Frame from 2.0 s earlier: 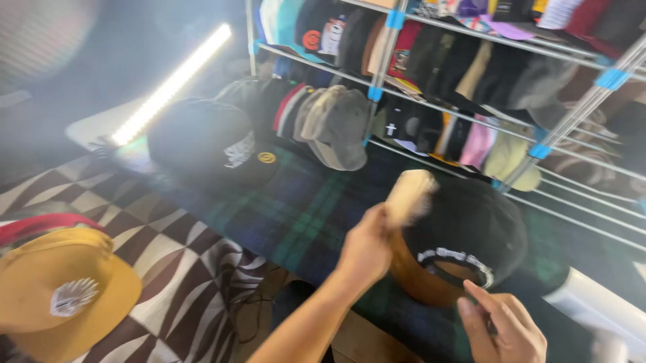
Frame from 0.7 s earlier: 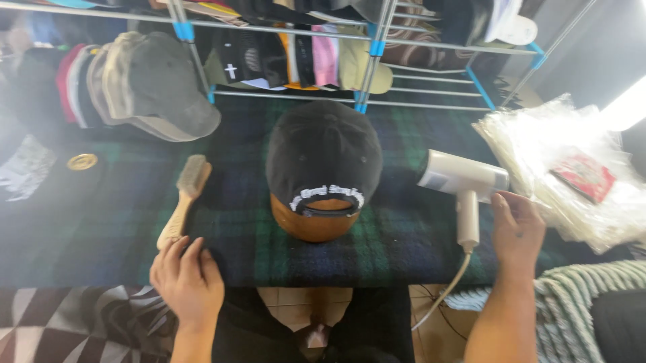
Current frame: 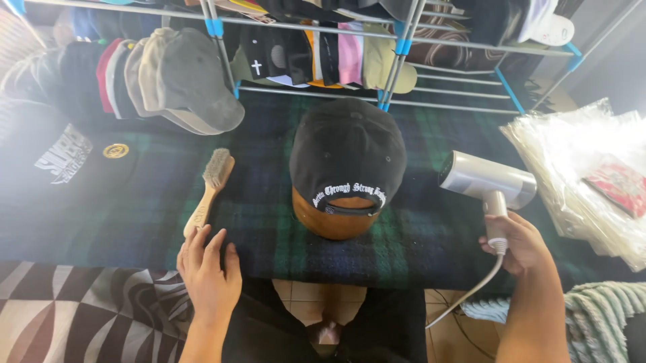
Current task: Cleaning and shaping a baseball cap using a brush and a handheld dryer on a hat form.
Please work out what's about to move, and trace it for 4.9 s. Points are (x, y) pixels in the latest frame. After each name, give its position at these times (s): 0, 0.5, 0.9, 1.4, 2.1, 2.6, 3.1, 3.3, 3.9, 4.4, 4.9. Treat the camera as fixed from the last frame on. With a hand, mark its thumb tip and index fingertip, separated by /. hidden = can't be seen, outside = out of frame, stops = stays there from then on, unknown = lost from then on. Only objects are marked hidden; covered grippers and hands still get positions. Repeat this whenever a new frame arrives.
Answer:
white handheld steam dryer: (490, 184) (517, 159) (243, 130) (258, 65) (307, 64) (287, 65) (242, 106) (236, 135) (238, 181) (264, 77) (305, 67)
left hand: (228, 245)/(223, 233) (441, 277)/(416, 205) (298, 171)/(293, 166) (253, 101)/(236, 92) (284, 84)/(274, 84) (262, 89)/(262, 81) (242, 135)/(232, 145) (241, 166)/(238, 181) (247, 207)/(244, 223) (264, 128)/(245, 119) (276, 89)/(271, 90)
right hand: (487, 218)/(487, 211) (462, 238)/(521, 210) (333, 274)/(339, 233) (395, 136)/(394, 116) (395, 125)/(384, 108) (398, 124)/(385, 109) (396, 131)/(385, 111) (398, 132)/(386, 110) (399, 133)/(388, 111) (395, 132)/(385, 110) (397, 125)/(388, 112)

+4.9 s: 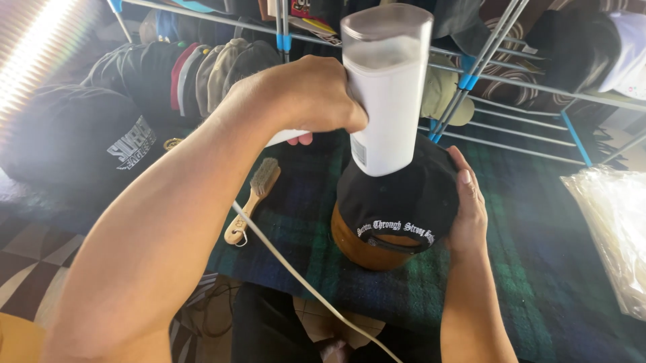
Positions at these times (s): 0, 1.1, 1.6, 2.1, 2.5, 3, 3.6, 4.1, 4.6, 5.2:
white handheld steam dryer: (383, 101) (289, 191) (395, 111) (394, 151) (319, 232) (296, 241) (286, 203) (302, 238) (296, 157) (331, 91)
left hand: (353, 121)/(343, 118) (291, 218)/(284, 230) (361, 149)/(350, 145) (343, 201)/(333, 186) (333, 241)/(329, 214) (323, 246)/(321, 257) (296, 224)/(293, 242) (316, 262)/(304, 230) (296, 181)/(290, 190) (325, 131)/(308, 124)

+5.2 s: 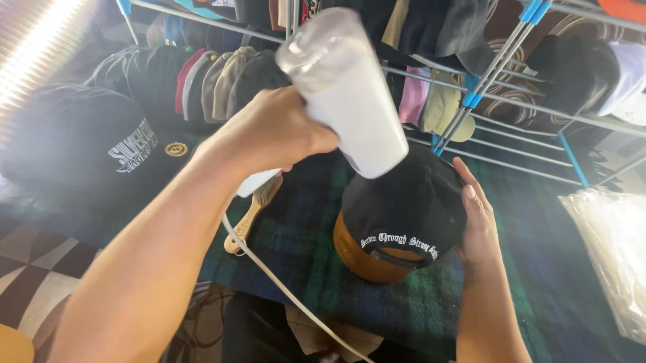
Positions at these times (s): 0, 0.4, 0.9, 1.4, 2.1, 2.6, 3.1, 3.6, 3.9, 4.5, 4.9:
white handheld steam dryer: (345, 103) (415, 112) (330, 119) (298, 171) (303, 194) (316, 257) (306, 225) (413, 123) (343, 110) (267, 224) (529, 264)
left hand: (338, 143)/(319, 135) (386, 130)/(372, 112) (322, 143)/(308, 148) (298, 197)/(290, 208) (297, 249)/(283, 269) (346, 268)/(325, 274) (341, 249)/(317, 239) (387, 152)/(380, 130) (326, 141)/(322, 130) (283, 258)/(280, 242) (447, 295)/(485, 289)
right hand: (464, 190)/(456, 163) (471, 191)/(456, 164) (472, 199)/(459, 168) (474, 201)/(459, 168) (481, 208)/(464, 174) (481, 210)/(466, 175) (478, 208)/(462, 173) (480, 206)/(461, 175) (482, 206)/(461, 176) (493, 223)/(496, 214) (470, 355)/(487, 302)

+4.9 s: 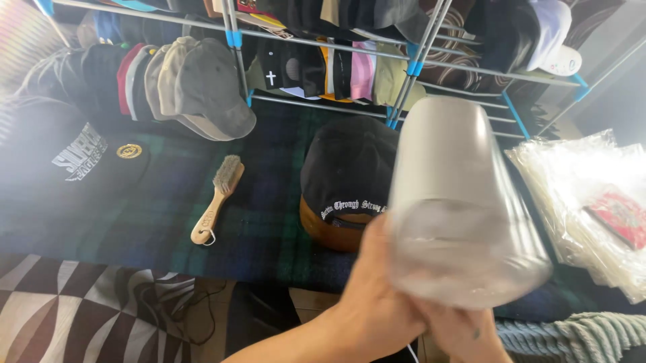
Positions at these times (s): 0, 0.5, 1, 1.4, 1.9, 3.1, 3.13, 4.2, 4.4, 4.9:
white handheld steam dryer: (456, 202) (447, 127) (443, 128) (472, 227) (453, 250) (459, 145) (457, 149) (463, 235) (469, 207) (460, 154)
left hand: (395, 241)/(424, 230) (335, 218)/(302, 176) (338, 223)/(307, 181) (337, 222)/(300, 181) stops
right hand: (413, 286)/(426, 240) (447, 173)/(446, 186) (441, 173)/(471, 181) (452, 252)/(448, 246) (446, 268)/(436, 267) (471, 156)/(455, 169) (469, 160)/(453, 173) (457, 254)/(443, 254) (469, 225)/(445, 238) (471, 167)/(462, 177)

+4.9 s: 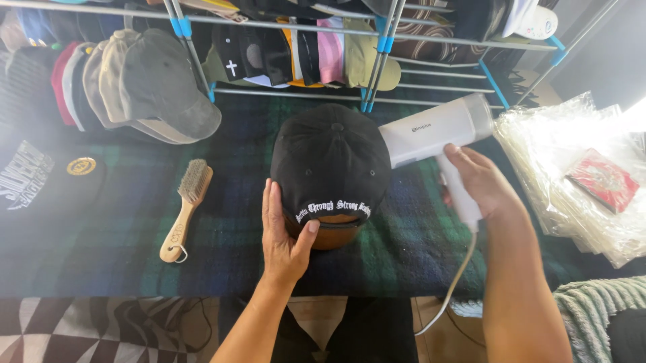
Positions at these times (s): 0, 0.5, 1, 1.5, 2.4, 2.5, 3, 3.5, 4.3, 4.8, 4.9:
white handheld steam dryer: (438, 135) (450, 123) (429, 153) (433, 244) (462, 141) (474, 150) (441, 92) (442, 167) (357, 110) (316, 189) (314, 228)
right hand: (450, 148)/(441, 159) (461, 157)/(467, 162) (443, 163)/(430, 181) (434, 260)/(410, 267) (466, 167)/(458, 175) (479, 180)/(472, 182) (450, 111)/(457, 129) (447, 184)/(438, 194) (375, 150)/(383, 119) (357, 232)/(373, 198) (365, 249)/(356, 202)

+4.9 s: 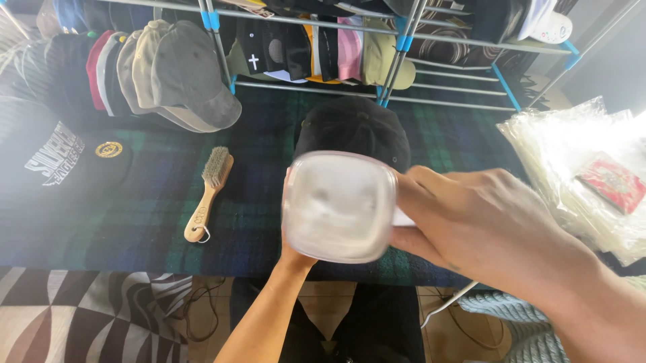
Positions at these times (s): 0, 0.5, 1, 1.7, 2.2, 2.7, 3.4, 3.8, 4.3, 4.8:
white handheld steam dryer: (341, 207) (459, 112) (416, 98) (480, 165) (446, 180) (300, 240) (405, 211) (457, 229) (483, 214) (475, 98)
left hand: (326, 214)/(293, 174) (332, 212)/(295, 172) (330, 212)/(294, 175) (328, 212)/(295, 174) (303, 205)/(296, 175) (292, 214)/(287, 191) (306, 205)/(292, 175) (315, 205)/(298, 176) stops
right hand: (389, 227)/(383, 183) (476, 150)/(477, 144) (433, 137)/(435, 116) (491, 215)/(510, 187) (479, 228)/(501, 209) (345, 259)/(342, 213) (452, 259)/(458, 242) (440, 258)/(447, 258) (475, 254)/(479, 242) (480, 129)/(486, 142)

